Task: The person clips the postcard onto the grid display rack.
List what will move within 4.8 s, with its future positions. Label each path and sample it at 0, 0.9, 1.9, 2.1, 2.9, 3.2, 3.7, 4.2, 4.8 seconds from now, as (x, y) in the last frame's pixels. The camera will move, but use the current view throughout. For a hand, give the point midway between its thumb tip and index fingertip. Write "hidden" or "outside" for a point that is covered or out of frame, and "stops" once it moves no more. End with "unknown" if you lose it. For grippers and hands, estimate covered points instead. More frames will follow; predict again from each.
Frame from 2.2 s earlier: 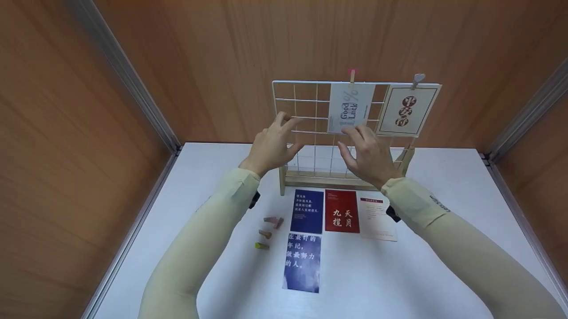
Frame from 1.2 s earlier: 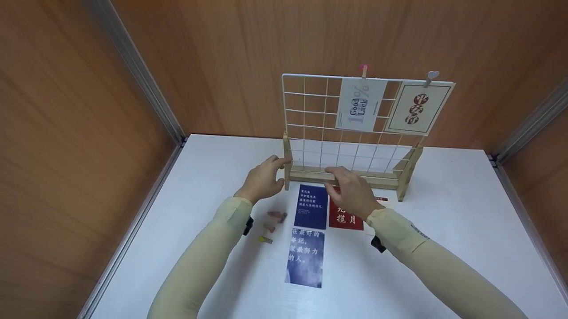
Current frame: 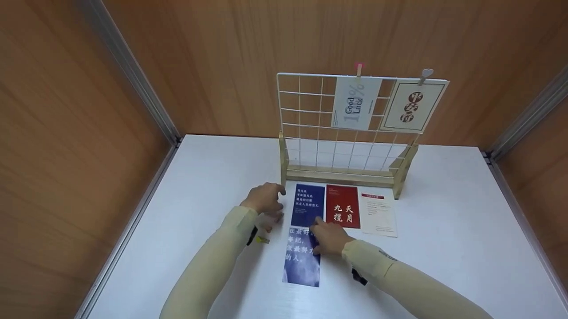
blue postcard with large white Chinese text: (303, 256) (303, 256) (303, 256) (303, 256) (303, 253) (303, 252) (304, 249) (302, 249) (300, 233)
left hand: (279, 201) (276, 215) (280, 210) (279, 206) (279, 202) (275, 203) (275, 202) (272, 203) (270, 198)
right hand: (308, 244) (307, 241) (307, 241) (306, 241) (307, 235) (306, 233) (307, 226) (306, 229) (305, 217)

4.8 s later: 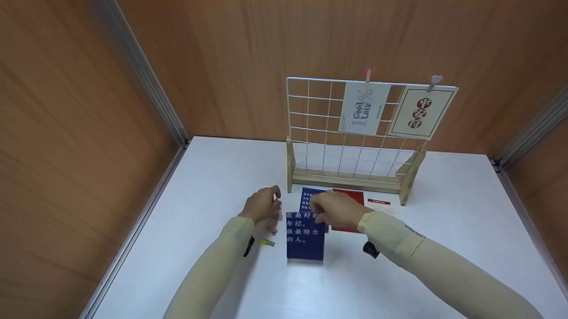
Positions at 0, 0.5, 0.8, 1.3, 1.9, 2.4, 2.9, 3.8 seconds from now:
blue postcard with large white Chinese text: (306, 236) (307, 217) (309, 204) (309, 186) (308, 163) (306, 146) (309, 123) (308, 102)
left hand: (276, 201) (276, 203) (276, 202) (273, 202) (272, 202) (269, 201) (267, 201) (259, 199)
right hand: (311, 220) (314, 201) (315, 190) (316, 173) (317, 151) (317, 135) (320, 112) (318, 84)

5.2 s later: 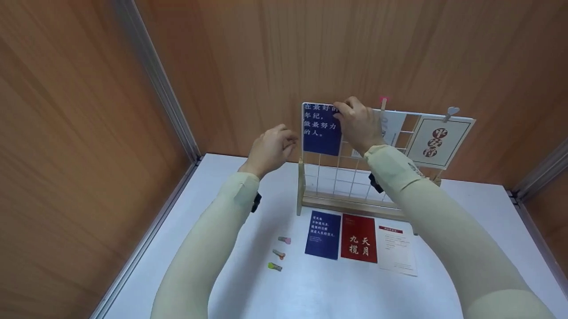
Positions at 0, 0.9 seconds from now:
left hand: (293, 144) (319, 98)

